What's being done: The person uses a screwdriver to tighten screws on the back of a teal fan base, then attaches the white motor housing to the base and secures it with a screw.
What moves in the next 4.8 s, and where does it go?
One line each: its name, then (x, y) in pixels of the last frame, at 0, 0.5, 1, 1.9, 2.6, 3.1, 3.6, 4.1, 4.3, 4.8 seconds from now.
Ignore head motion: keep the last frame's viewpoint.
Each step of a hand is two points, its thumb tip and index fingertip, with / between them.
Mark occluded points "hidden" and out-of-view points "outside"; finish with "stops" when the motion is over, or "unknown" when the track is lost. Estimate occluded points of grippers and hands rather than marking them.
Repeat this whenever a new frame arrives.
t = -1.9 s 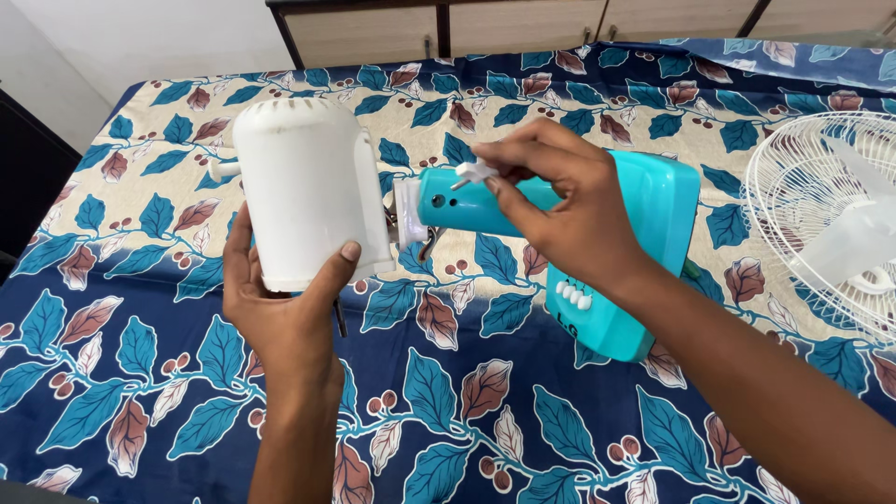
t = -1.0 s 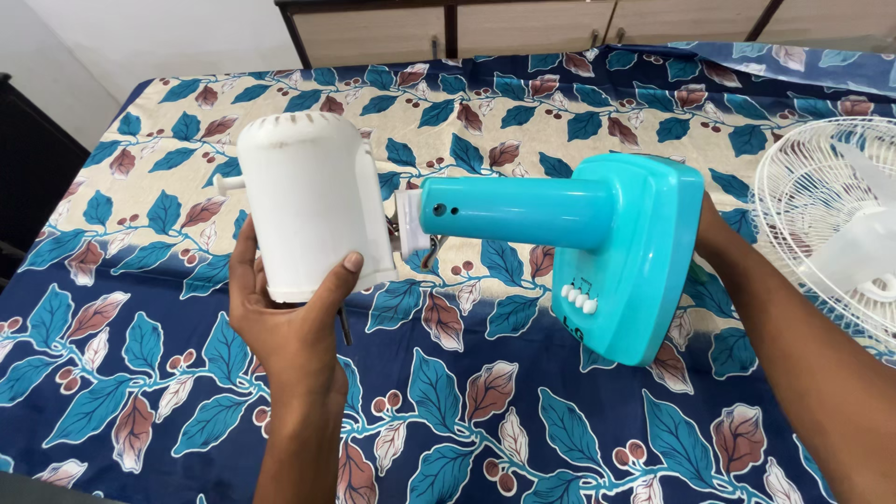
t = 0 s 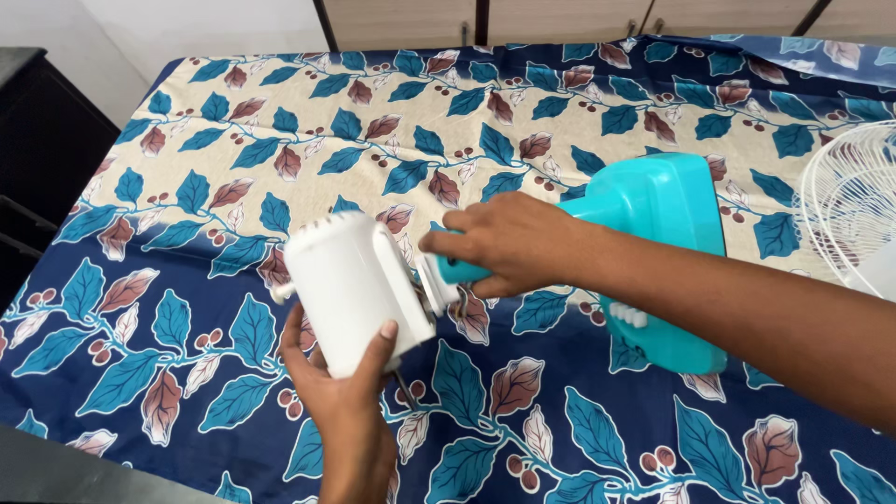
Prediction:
white fan motor housing: (356, 291) (355, 336) (369, 331) (367, 329) (366, 329) (369, 330) (368, 331) (370, 333) (374, 338) (409, 329)
teal fan base with neck: (630, 238) (565, 227) (555, 220) (555, 220) (555, 220) (555, 220) (555, 220) (555, 220) (555, 220) (571, 247)
long metal screw: hidden (352, 223) (365, 215) (385, 202) (387, 174) hidden hidden hidden hidden hidden
left hand: (392, 331)/(302, 307) (388, 367)/(310, 352) (404, 363)/(318, 348) (400, 362)/(310, 347) (398, 363)/(310, 347) (399, 365)/(312, 347) (401, 367)/(312, 348) (400, 368)/(311, 349) (402, 382)/(316, 341) (399, 376)/(366, 318)
right hand: (476, 294)/(424, 246) (414, 279)/(406, 256) (386, 217)/(384, 215) (398, 216)/(387, 196) (403, 155)/(407, 165) (388, 184)/(389, 178) (394, 185)/(393, 172) (388, 184)/(393, 180) (425, 209)/(415, 193) (487, 279)/(477, 268)

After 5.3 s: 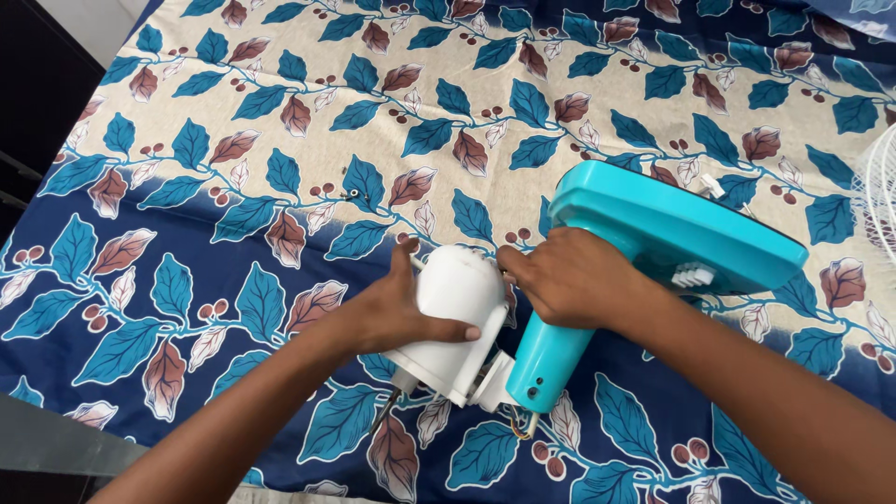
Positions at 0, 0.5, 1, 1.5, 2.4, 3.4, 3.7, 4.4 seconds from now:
white fan motor housing: (448, 319) (384, 333) (401, 341) (408, 323) (438, 326) (426, 337) stops
teal fan base with neck: (644, 245) (679, 233) (708, 230) (750, 223) (712, 220) (680, 211) stops
long metal screw: hidden hidden hidden (611, 135) (584, 135) (539, 271) (524, 281) (518, 283)
left hand: (465, 335)/(403, 243) (412, 341)/(356, 295) (425, 353)/(401, 320) (432, 337)/(397, 295) (465, 337)/(428, 298) (456, 348)/(404, 313) stops
right hand: (528, 284)/(518, 265) (550, 206)/(559, 200) (587, 180)/(591, 174) (638, 138)/(639, 145) (602, 142)/(613, 147) (546, 271)/(544, 248) (537, 285)/(527, 272) (534, 290)/(523, 276)

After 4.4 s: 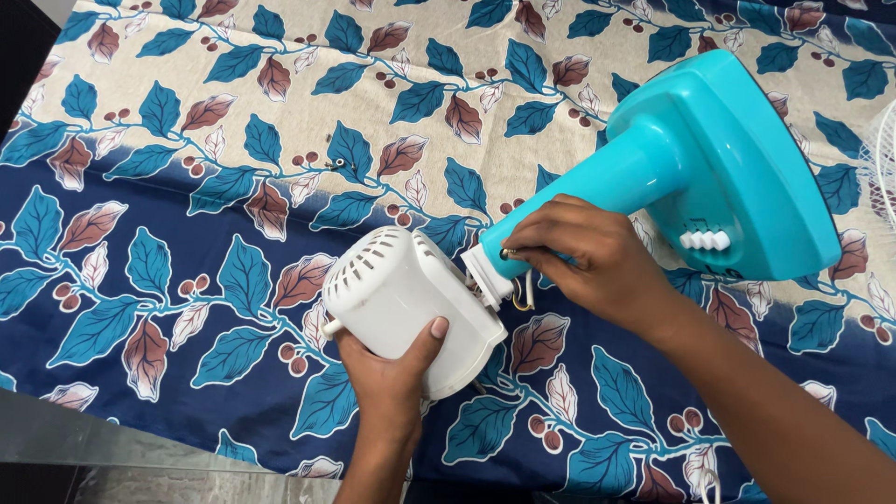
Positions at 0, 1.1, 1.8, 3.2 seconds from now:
white fan motor housing: (412, 311) (410, 311) (398, 304) (420, 416)
teal fan base with neck: (679, 171) (683, 169) (708, 189) (642, 231)
left hand: (441, 322)/(390, 286) (440, 324)/(390, 283) (442, 328)/(371, 273) (402, 410)/(413, 438)
right hand: (522, 261)/(511, 246) (521, 252)/(504, 206) (514, 252)/(492, 211) (504, 357)/(501, 345)

